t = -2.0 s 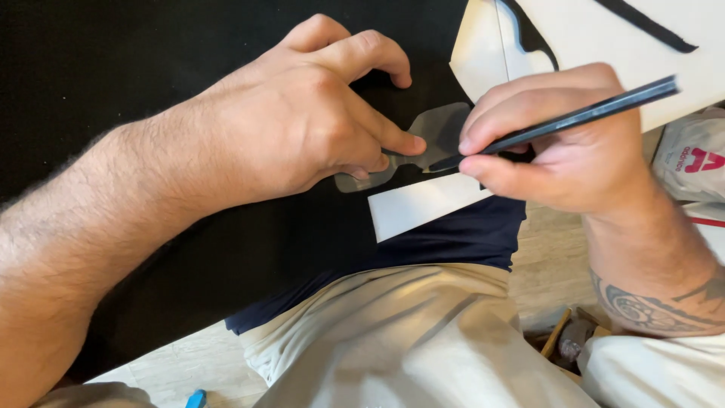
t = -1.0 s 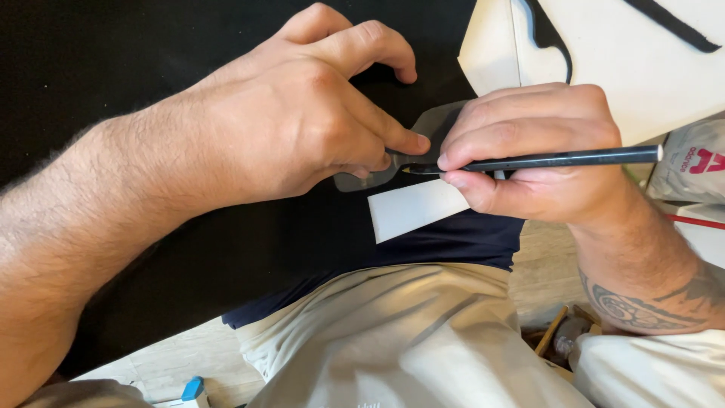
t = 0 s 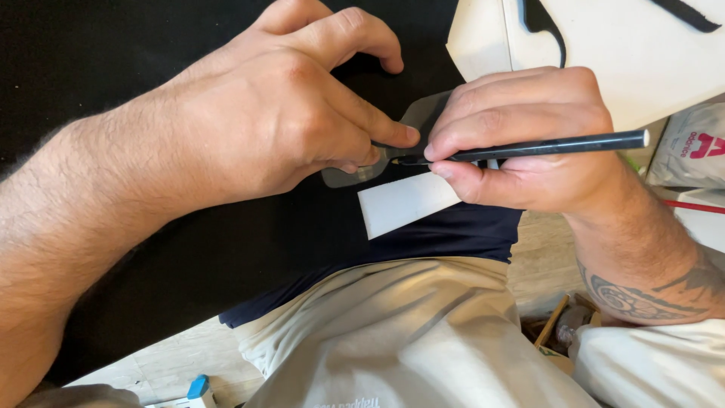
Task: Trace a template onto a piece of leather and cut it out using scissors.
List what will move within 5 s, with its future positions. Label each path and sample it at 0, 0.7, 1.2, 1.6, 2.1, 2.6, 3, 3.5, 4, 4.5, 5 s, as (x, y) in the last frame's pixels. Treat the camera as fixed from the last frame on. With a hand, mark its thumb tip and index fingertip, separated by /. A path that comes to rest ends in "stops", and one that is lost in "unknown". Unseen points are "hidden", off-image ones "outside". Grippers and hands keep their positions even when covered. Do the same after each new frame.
black ballpoint pen: (521, 150) (528, 143) (532, 144) (533, 143) (540, 140) (623, 126) (565, 155) (513, 161) (527, 136) (551, 118) (714, 89)
translucent plastic template: (397, 145) (390, 145) (391, 146) (391, 143) (393, 137) (398, 127) (415, 121) (417, 119) (410, 119) (417, 120) (421, 125)
left hand: (344, 176)/(360, 168) (336, 177)/(362, 168) (331, 174)/(363, 167) (338, 167)/(361, 163) (354, 171)/(361, 158) (368, 160)/(358, 151) (367, 168)/(380, 147) (365, 170)/(384, 148) (366, 160)/(393, 148) (370, 158)/(401, 149) (377, 162)/(396, 143)
right hand: (431, 163)/(440, 155) (436, 161)/(445, 152) (442, 160)/(450, 151) (444, 160)/(453, 150) (453, 162)/(461, 151) (525, 143)/(533, 132) (467, 169)/(479, 154) (431, 168)/(443, 157) (450, 160)/(457, 146) (478, 148)/(482, 134) (595, 111)/(592, 120)

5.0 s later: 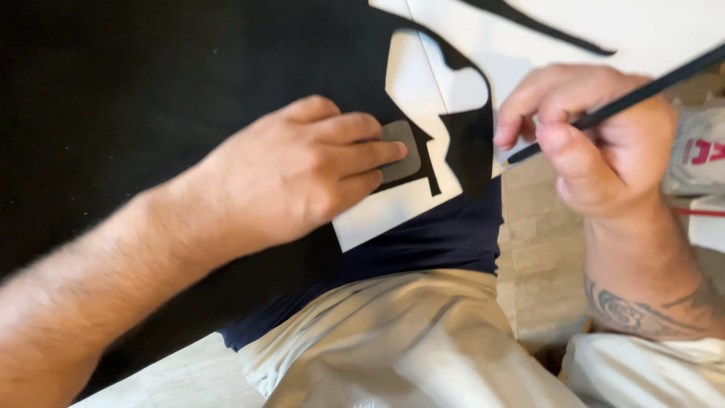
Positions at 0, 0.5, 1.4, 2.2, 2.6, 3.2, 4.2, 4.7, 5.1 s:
black ballpoint pen: (621, 105) (518, 92) (536, 87) (542, 116) (420, 126) (422, 130) (430, 141) (444, 134) (446, 140)
translucent plastic template: (394, 154) (347, 191) (332, 294) (1, 244) outside (12, 250) (23, 243) (27, 234) (30, 230)
left hand: (360, 188)/(375, 171) (312, 218)/(339, 160) (310, 317)/(321, 296) (49, 262)/outside (42, 259)/outside (54, 254)/outside (64, 260)/outside (53, 263)/(66, 271) (61, 259)/(63, 266)
right hand: (533, 130)/(534, 137) (483, 119)/(481, 108) (488, 124)/(489, 108) (447, 169)/(454, 142) (353, 185)/(340, 177) (353, 188)/(340, 178) (356, 199)/(346, 190) (367, 194)/(360, 185) (375, 192)/(366, 186)

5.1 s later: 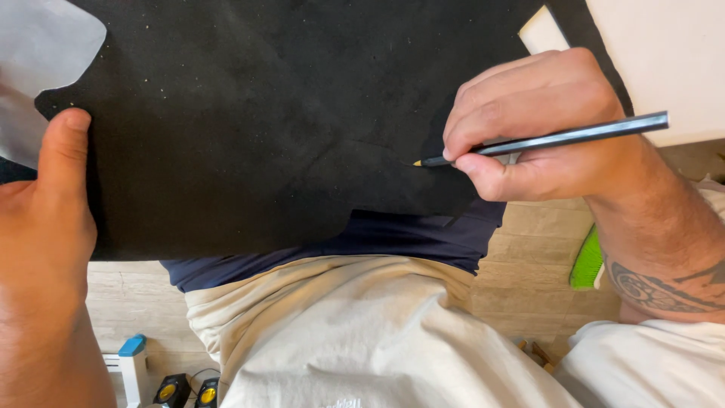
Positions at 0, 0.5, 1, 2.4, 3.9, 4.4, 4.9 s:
black ballpoint pen: (542, 142) (555, 154) (557, 161) (598, 149) outside stops
translucent plastic template: (34, 70) (34, 80) (52, 78) (57, 60) hidden hidden hidden
black leather sheet: (278, 113) (278, 113) (278, 113) (278, 113) (278, 113) (278, 113) (211, 70)
left hand: (61, 118)/(59, 128) (60, 130)/(64, 145) (63, 129)/(68, 141) (53, 127)/(66, 125) unknown
right hand: (468, 166)/(467, 156) (481, 180)/(482, 164) (478, 188)/(483, 175) (496, 174)/(501, 163) outside outside outside

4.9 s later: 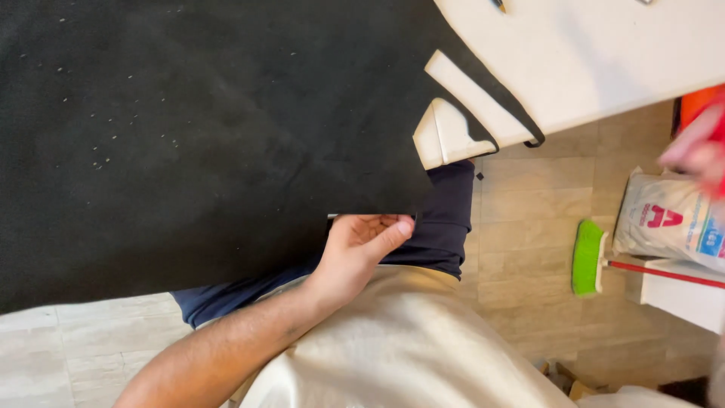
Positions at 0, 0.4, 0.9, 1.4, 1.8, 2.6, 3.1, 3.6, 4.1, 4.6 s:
red-handled scissors: (700, 142) (458, 286) (405, 264) (409, 243) (408, 244) (409, 262) (413, 247) stops
black leather sheet: (215, 130) (225, 125) (241, 111) (252, 127) (259, 135) (268, 138) stops
left hand: (404, 230)/(412, 222) (394, 195)/(405, 227) (389, 195)/(387, 216) (407, 205)/(397, 216) (407, 204)/(397, 211) (394, 199)/(396, 210) (397, 203)/(398, 213) (400, 203)/(399, 216) stops
right hand: (685, 147)/(666, 154) (441, 334)/(445, 285) (385, 285)/(394, 284) (383, 264)/(397, 258) (384, 262)/(398, 263) (392, 286)/(394, 264) (394, 274)/(405, 270) (395, 271)/(401, 253) stops

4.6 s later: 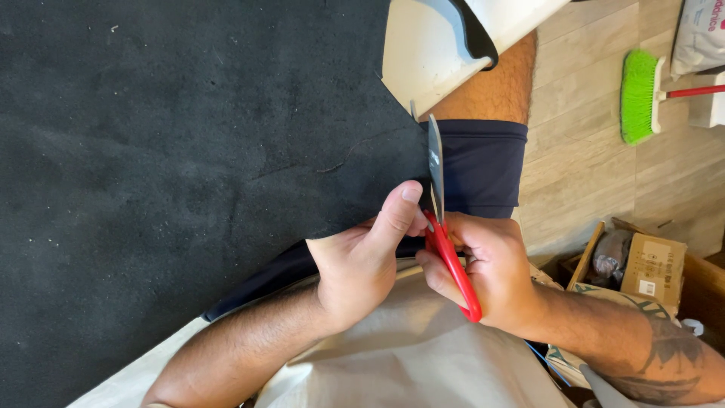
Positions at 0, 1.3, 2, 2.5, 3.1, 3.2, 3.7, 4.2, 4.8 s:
red-handled scissors: (438, 223) (440, 213) (444, 210) (443, 203) (445, 208) (444, 206) (457, 215) (456, 208) (439, 187)
black leather sheet: (190, 156) (190, 158) (183, 153) (175, 148) (166, 152) (164, 151) (151, 137) (118, 169) (130, 150)
left hand: (409, 191)/(413, 212) (412, 197)/(414, 208) (414, 201)/(415, 211) (413, 201)/(415, 212) (413, 204)/(415, 214) (412, 202)/(415, 215) (417, 204)/(421, 228) (376, 168)/(404, 217) (371, 173)/(404, 220)
right hand: (427, 260)/(427, 246) (430, 253)/(428, 237) (434, 256)/(435, 238) (433, 247)/(431, 230) (438, 247)/(433, 236) (439, 248)/(433, 236) (442, 271)/(455, 246) (448, 262)/(459, 241) (434, 242)/(439, 212)

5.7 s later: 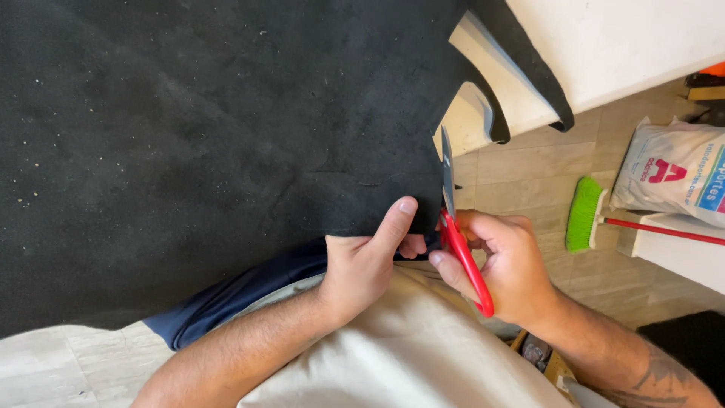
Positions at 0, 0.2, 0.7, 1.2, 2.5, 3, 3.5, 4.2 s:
red-handled scissors: (450, 222) (451, 220) (451, 216) (465, 219) (504, 201) (488, 202) (477, 196) (486, 192)
black leather sheet: (221, 136) (221, 136) (222, 137) (219, 137) (222, 157) (218, 162) (215, 164) (212, 167)
left hand: (405, 201)/(420, 236) (405, 202)/(420, 235) (405, 202)/(420, 235) (408, 207)/(422, 228) (397, 226)/(405, 251) stops
right hand: (433, 258)/(441, 239) (437, 257)/(444, 240) (437, 253)/(443, 235) (456, 249)/(463, 236) (554, 231)/(520, 207) (536, 241)/(509, 217) (517, 229)/(503, 210) (534, 219)/(501, 197)

